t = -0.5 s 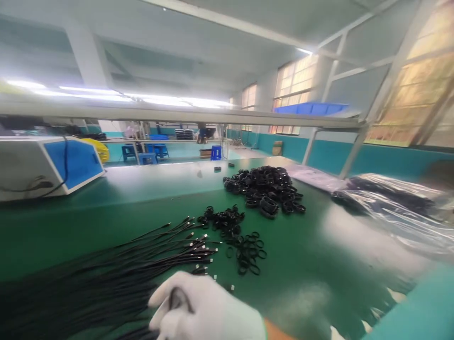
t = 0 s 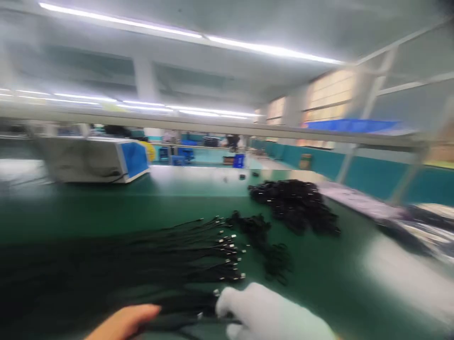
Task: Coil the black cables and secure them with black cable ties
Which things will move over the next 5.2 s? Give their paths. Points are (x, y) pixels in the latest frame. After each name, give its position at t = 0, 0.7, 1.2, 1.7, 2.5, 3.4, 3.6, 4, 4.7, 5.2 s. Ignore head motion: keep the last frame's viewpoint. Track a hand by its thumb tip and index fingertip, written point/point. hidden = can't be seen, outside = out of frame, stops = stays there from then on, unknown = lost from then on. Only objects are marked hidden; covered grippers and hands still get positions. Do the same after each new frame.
black cable: (227, 290) (217, 325) (218, 323) outside outside (218, 307) (212, 325) outside outside outside

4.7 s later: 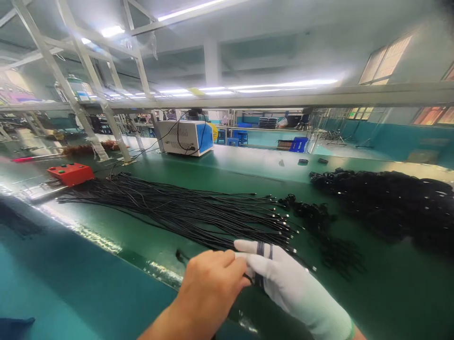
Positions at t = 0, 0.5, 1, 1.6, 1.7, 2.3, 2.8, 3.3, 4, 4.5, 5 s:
black cable: (260, 266) (253, 284) (267, 265) (250, 290) (249, 292) (250, 295) (259, 289) (257, 280) (258, 288) (262, 294) (262, 273)
left hand: (240, 277)/(240, 283) (243, 267)/(246, 278) (233, 293)/(242, 301) (240, 280)/(244, 274) (241, 282)/(244, 276) (239, 269)/(237, 276) (250, 273)/(252, 271) (240, 282)/(245, 274) (246, 276)/(264, 267) (250, 274)/(270, 277) (249, 257)/(267, 265)
right hand: (250, 255)/(240, 248) (252, 272)/(242, 264) (263, 243)/(253, 234) (246, 282)/(236, 276) (243, 289)/(235, 283) (243, 282)/(232, 285) (259, 280)/(246, 304) (255, 307)/(245, 319) (253, 319)/(236, 311) unknown

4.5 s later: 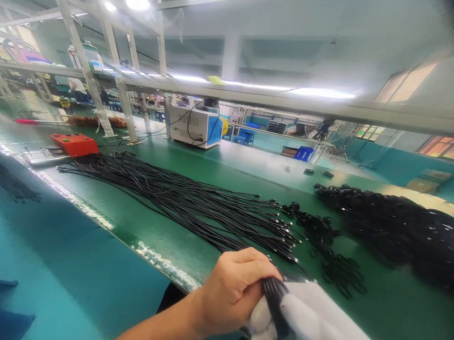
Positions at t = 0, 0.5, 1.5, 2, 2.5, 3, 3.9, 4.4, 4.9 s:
black cable: (277, 302) (274, 279) (281, 265) (276, 264) (278, 265) (294, 255) (341, 233) (334, 240) (314, 236)
black cable tie loop: hidden hidden hidden hidden hidden hidden (312, 220) (305, 231) (289, 242)
left hand: (264, 279)/(285, 285) (259, 259)/(279, 270) (266, 251)/(266, 244) (262, 251)/(267, 249) (264, 248)/(282, 252) (275, 237)/(281, 229) (311, 221)/(307, 228) (299, 226)/(295, 235) (272, 257)/(291, 250)

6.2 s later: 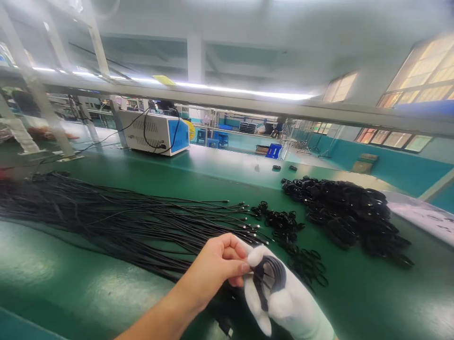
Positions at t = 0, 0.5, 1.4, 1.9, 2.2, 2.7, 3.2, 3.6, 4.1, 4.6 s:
black cable: (269, 279) (261, 279) (243, 258) (240, 264) (238, 260) (248, 262) (238, 259) (250, 253) (241, 263) (239, 259)
left hand: (255, 266)/(244, 260) (254, 270)/(269, 257) (248, 257)/(240, 261) (229, 251)/(243, 252) (227, 247)/(243, 245) (235, 245)/(245, 230) (235, 250)/(240, 240) (225, 237)/(231, 230) (237, 246)/(245, 242) (235, 248)/(244, 241)
right hand: (278, 307)/(249, 265) (271, 271)/(235, 271) (244, 270)/(236, 252) (239, 275)/(231, 249) (237, 274)/(233, 246) (255, 256)/(234, 251) (240, 255)/(230, 248) (245, 264)/(248, 236) (247, 244)/(232, 253) (235, 260)/(232, 248)

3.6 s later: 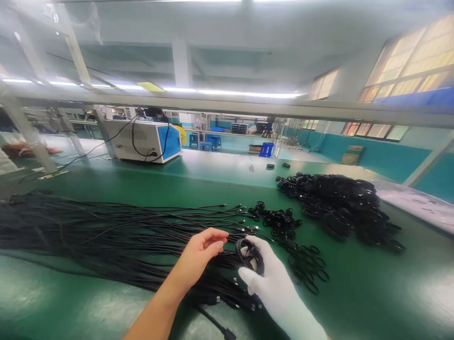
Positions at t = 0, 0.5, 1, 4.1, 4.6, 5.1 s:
black cable: (250, 258) (241, 269) (239, 265) hidden hidden hidden
black cable: hidden hidden hidden (107, 232) (127, 271) (181, 252)
left hand: (223, 245)/(229, 236) (236, 252)/(244, 247) (234, 254)/(243, 246) (114, 229)/(112, 226) (117, 271)/(129, 272) (173, 251)/(185, 251)
right hand: (246, 270)/(247, 240) (246, 250)/(232, 260) (235, 268)/(231, 254) unknown

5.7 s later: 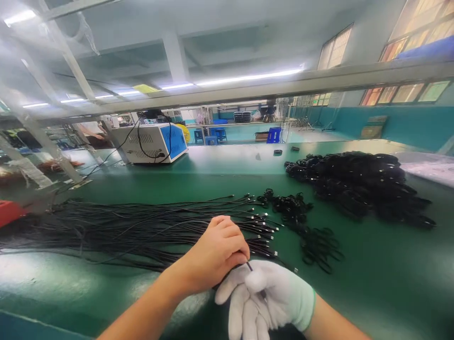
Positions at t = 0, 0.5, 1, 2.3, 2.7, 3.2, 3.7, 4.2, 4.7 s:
black cable: (250, 268) (250, 216) (259, 231) (256, 274) (261, 253) (256, 278) (254, 255) (245, 290) (261, 250)
left hand: (246, 251)/(247, 265) (215, 229)/(217, 235) (238, 262)/(243, 267) (245, 248)/(245, 252) (232, 279)/(234, 287) (240, 250)/(243, 259) (239, 282)/(238, 292) (233, 260)/(239, 267) (234, 266)/(238, 273)
right hand: (247, 283)/(219, 303) (307, 208)/(297, 220) (264, 228)/(245, 232) (257, 275)/(228, 272) (258, 239)/(243, 231) (257, 280)/(233, 273) (246, 247)/(236, 239) (243, 283)/(231, 280) (258, 228)/(247, 220)

